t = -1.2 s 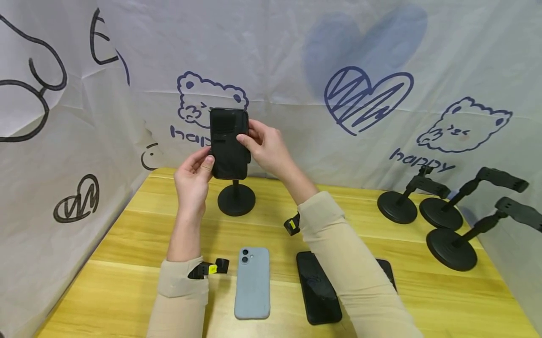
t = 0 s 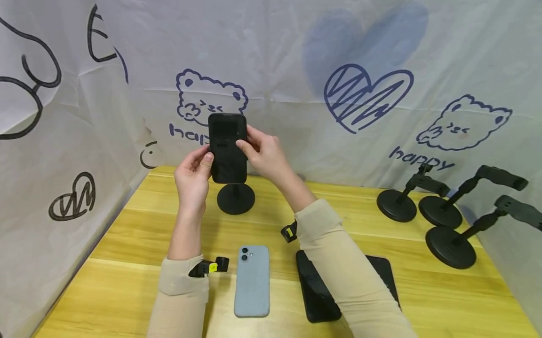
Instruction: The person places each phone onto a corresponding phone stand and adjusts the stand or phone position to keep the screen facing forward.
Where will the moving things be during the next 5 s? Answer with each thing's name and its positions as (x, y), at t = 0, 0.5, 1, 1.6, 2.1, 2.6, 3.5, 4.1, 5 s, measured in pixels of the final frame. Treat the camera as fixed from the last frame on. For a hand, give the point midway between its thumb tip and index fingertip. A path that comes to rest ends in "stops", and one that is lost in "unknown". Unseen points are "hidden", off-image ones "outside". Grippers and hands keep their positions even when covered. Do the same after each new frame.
black phone stand with round base: (409, 190) (409, 190) (409, 190) (409, 190) (411, 190) (410, 190) (354, 185) (305, 185) (279, 188)
right hand: (237, 135) (245, 135) (299, 159) (383, 189) (406, 189) (403, 183) (346, 180) (303, 181) (277, 176)

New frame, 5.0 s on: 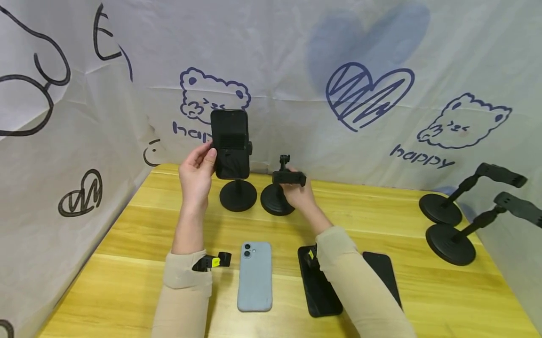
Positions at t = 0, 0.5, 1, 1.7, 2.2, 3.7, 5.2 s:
black phone stand with round base: (282, 185) (283, 185) (284, 184) (288, 183) (289, 185) (291, 187) (299, 186)
left hand: (215, 147) (216, 140) (277, 161) (281, 172) (281, 173) (280, 176) (279, 177)
right hand: (279, 174) (276, 176) (277, 176) (277, 175) (295, 176) (286, 193) (255, 263)

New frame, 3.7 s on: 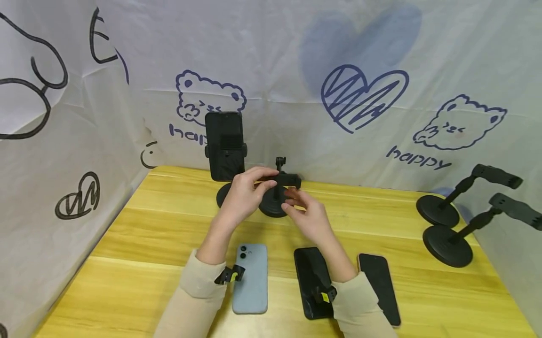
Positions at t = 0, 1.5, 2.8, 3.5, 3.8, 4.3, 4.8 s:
light blue smartphone: (251, 279) (250, 279) (260, 277) (278, 254) (284, 236) (294, 213) (310, 200)
left hand: (275, 177) (274, 179) (274, 179) (274, 179) (274, 179) (275, 174) (294, 191)
right hand: (282, 195) (251, 265) (265, 248) (279, 226) (289, 207) (306, 188) (327, 179)

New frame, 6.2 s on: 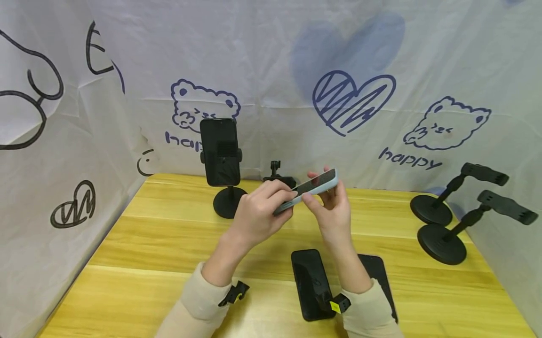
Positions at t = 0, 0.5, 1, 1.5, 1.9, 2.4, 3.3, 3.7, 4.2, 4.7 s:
light blue smartphone: (306, 192) (309, 191) (318, 195) (315, 195) (305, 181) (306, 181) (314, 194) (314, 184) (315, 175) (310, 150)
left hand: (291, 198) (299, 199) (300, 202) (300, 206) (289, 189) (289, 188) (290, 194) (289, 190) (283, 178) (267, 171)
right hand: (310, 179) (317, 179) (321, 184) (319, 187) (311, 187) (312, 183) (323, 191) (317, 187) (317, 184) (312, 158)

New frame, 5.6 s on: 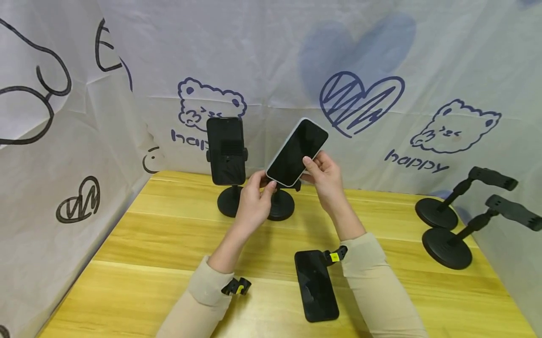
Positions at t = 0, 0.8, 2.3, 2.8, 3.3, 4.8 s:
light blue smartphone: (297, 152) (297, 154) (293, 158) (288, 160) (284, 158) (282, 165)
right hand: (299, 157) (298, 161) (296, 167) (292, 169) (290, 153) (291, 154)

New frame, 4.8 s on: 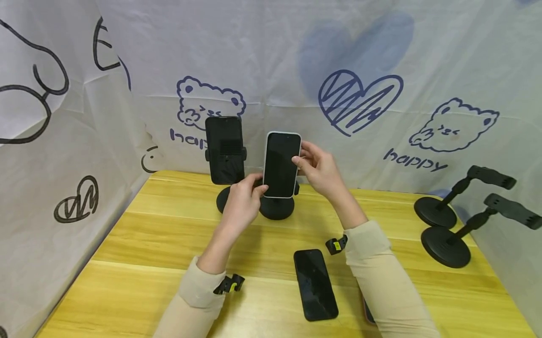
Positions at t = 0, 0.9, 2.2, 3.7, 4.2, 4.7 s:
right hand: (290, 153) (288, 157) (290, 158) (328, 168) (376, 185) (435, 208)

